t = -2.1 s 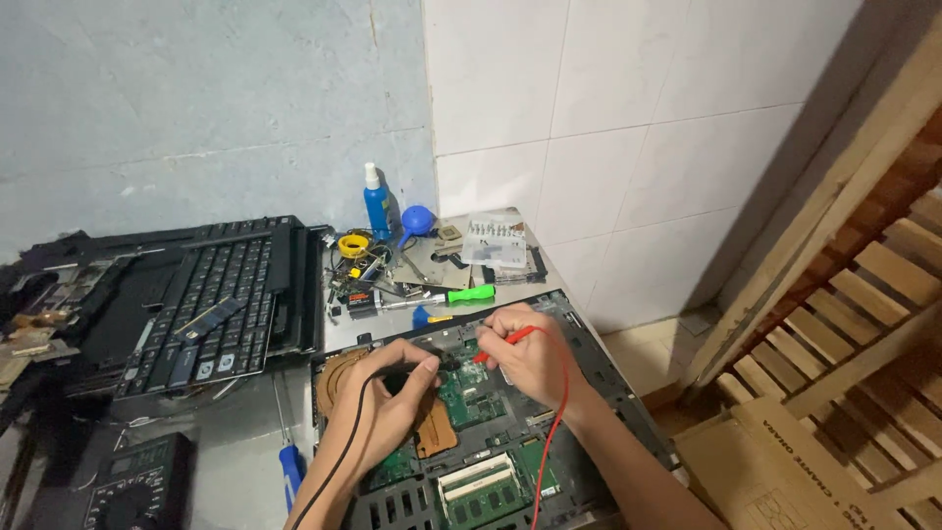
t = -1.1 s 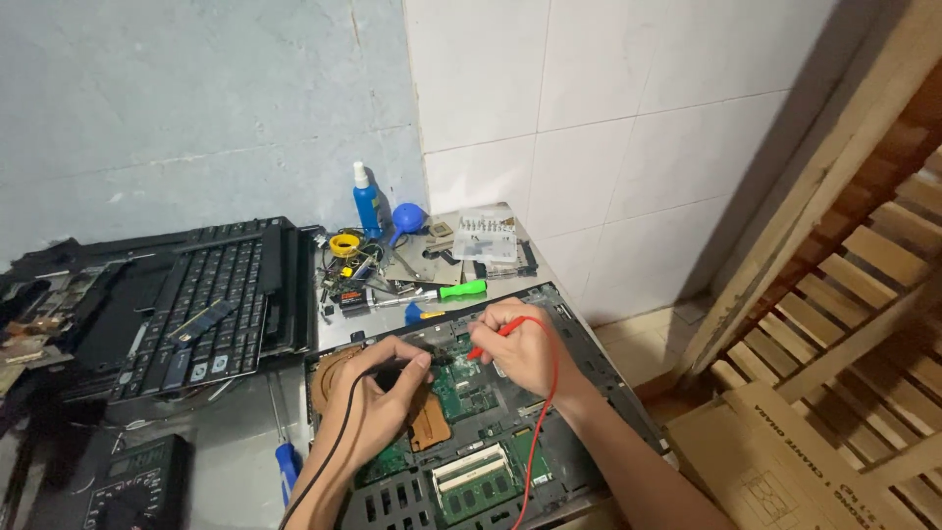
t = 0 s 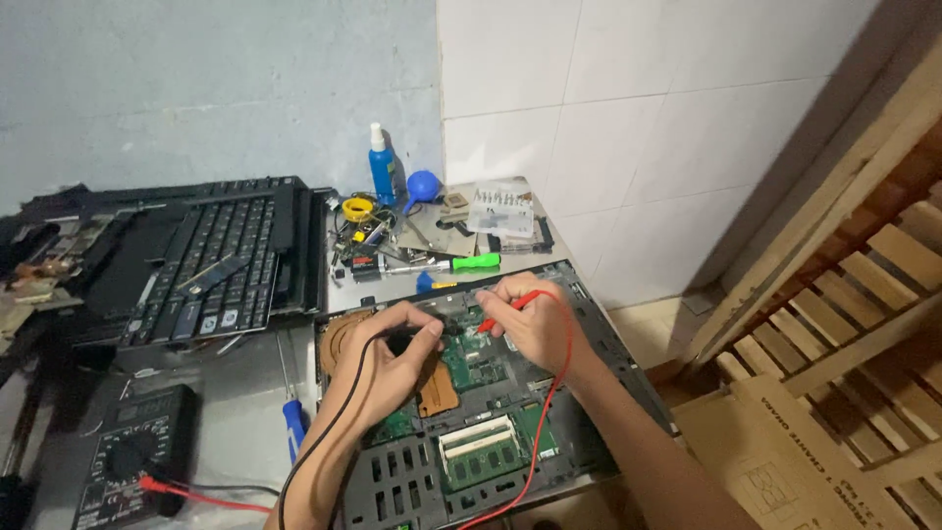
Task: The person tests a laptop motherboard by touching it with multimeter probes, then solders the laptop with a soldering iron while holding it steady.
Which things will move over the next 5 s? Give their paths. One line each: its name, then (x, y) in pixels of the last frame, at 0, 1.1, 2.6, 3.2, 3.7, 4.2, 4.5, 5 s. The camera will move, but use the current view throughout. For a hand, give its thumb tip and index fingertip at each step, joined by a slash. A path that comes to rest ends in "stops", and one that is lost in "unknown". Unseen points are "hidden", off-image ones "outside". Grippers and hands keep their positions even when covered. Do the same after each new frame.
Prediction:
red multimeter probe: (508, 311) (509, 311) (516, 310) (515, 311) (514, 311) (519, 303) (546, 291) (543, 299)
black multimeter probe: (414, 331) (414, 332) (421, 335) (418, 336) (418, 334) (409, 333) (368, 314) (406, 313)
left hand: (434, 328)/(438, 341) (432, 333)/(439, 342) (441, 339)/(440, 345) (441, 340)/(440, 346) (440, 339)/(440, 348) (430, 318)/(437, 339) (345, 281)/(370, 304) (408, 324)/(416, 305)
right hand: (478, 299)/(496, 334) (486, 303)/(507, 333) (498, 305)/(518, 327) (498, 305)/(516, 324) (499, 308)/(513, 329) (503, 287)/(517, 313) (523, 272)/(524, 287) (526, 273)/(534, 301)

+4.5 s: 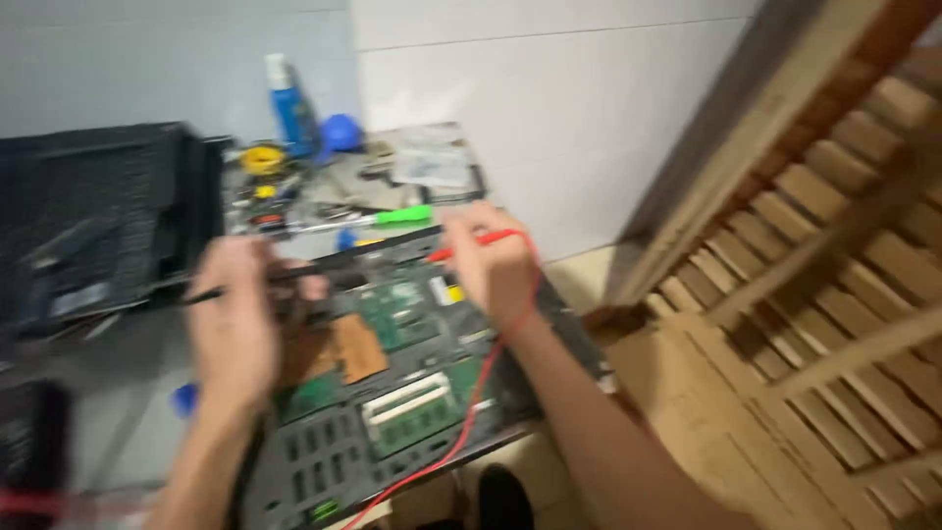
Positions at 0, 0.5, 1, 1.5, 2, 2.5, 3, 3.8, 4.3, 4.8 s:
red multimeter probe: (469, 244) (463, 251) (437, 261) (433, 269) (435, 262) (437, 260) (435, 267) (436, 275) stops
black multimeter probe: (265, 280) (312, 276) (310, 277) (320, 288) (316, 285) (312, 283) (325, 289) stops
left hand: (232, 243)/(267, 268) (315, 289)/(324, 267) (325, 271)/(333, 285) (340, 279)/(350, 302) (334, 277)/(335, 297) (340, 277)/(334, 299) (354, 289)/(349, 290) (352, 293)/(349, 308) stops
right hand: (444, 225)/(446, 241) (444, 225)/(454, 254) (407, 251)/(421, 268) (399, 254)/(418, 274) (407, 239)/(435, 273) (414, 237)/(442, 269) (405, 265)/(419, 276) (407, 274)/(428, 286) stops

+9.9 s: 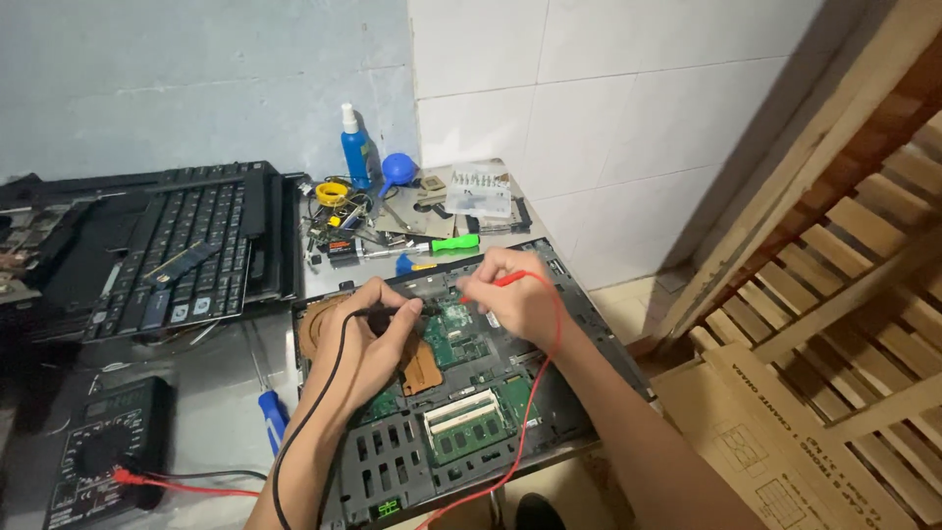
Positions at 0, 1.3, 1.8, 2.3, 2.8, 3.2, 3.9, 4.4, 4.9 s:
red multimeter probe: (490, 287) (498, 277) (531, 374) (462, 412) (559, 342) (529, 362) (510, 383) (515, 382) (514, 449)
black multimeter probe: (393, 311) (413, 318) (308, 399) (361, 403) (356, 376) (378, 427) (382, 409) (384, 422) (395, 483)
left hand: (412, 306)/(408, 321) (441, 324)/(447, 306) (358, 366)/(362, 393) (401, 357)/(430, 364) (395, 358)/(419, 347) (404, 434)/(417, 409) (392, 417)/(407, 406) (398, 438)/(410, 427) (406, 485)/(415, 462)
right hand: (464, 286)/(480, 298) (469, 273)/(490, 290) (514, 366)/(509, 365) (451, 443)/(454, 398) (549, 339)/(546, 337) (513, 382)/(495, 371) (495, 396)/(482, 393) (501, 388)/(489, 398) (497, 461)/(484, 433)

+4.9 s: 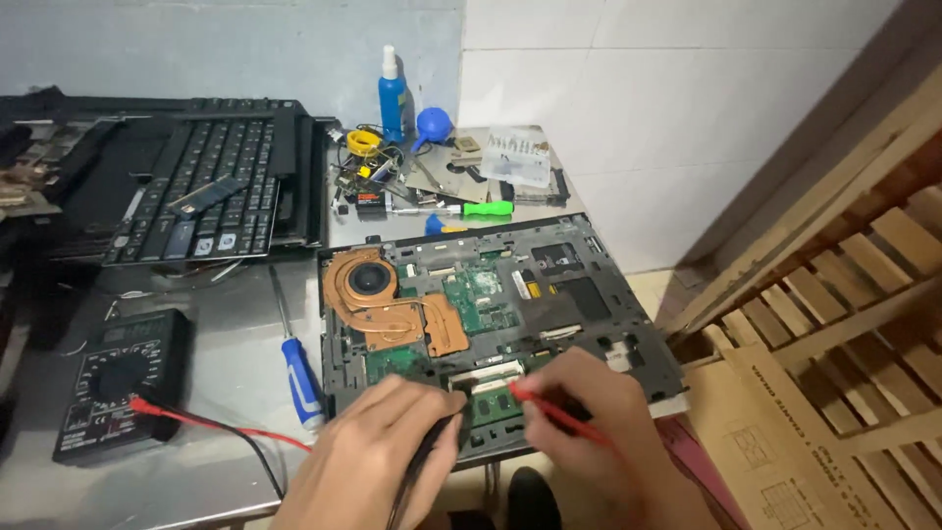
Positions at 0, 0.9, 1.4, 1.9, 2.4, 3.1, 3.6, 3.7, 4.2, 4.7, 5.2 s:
red multimeter probe: (555, 412) (547, 432) (547, 424) (495, 393) (487, 365) (468, 377) (467, 364) (479, 351) (427, 364) (423, 369) (424, 371)
black multimeter probe: (436, 431) (458, 427) (473, 428) (315, 388) (327, 380) (332, 380) (317, 379) (312, 375) (314, 378) (324, 379) (324, 381)
left hand: (446, 434)/(457, 413) (462, 453)/(461, 430) (479, 449)/(478, 420) (342, 384)/(349, 400) (351, 377)/(359, 385) (345, 374)/(356, 384) (324, 370)/(345, 379) (320, 369)/(342, 374) (332, 375)/(340, 377) (345, 375)/(349, 386) (345, 374)/(348, 384)
right hand: (535, 422)/(525, 393) (540, 443)/(549, 436) (532, 436)/(536, 418) (476, 406)/(467, 400) (469, 370)/(460, 375) (448, 389)/(438, 382) (449, 374)/(432, 369) (460, 359)/(437, 349) (411, 381)/(405, 381) (405, 385)/(400, 385) (409, 388)/(417, 396)

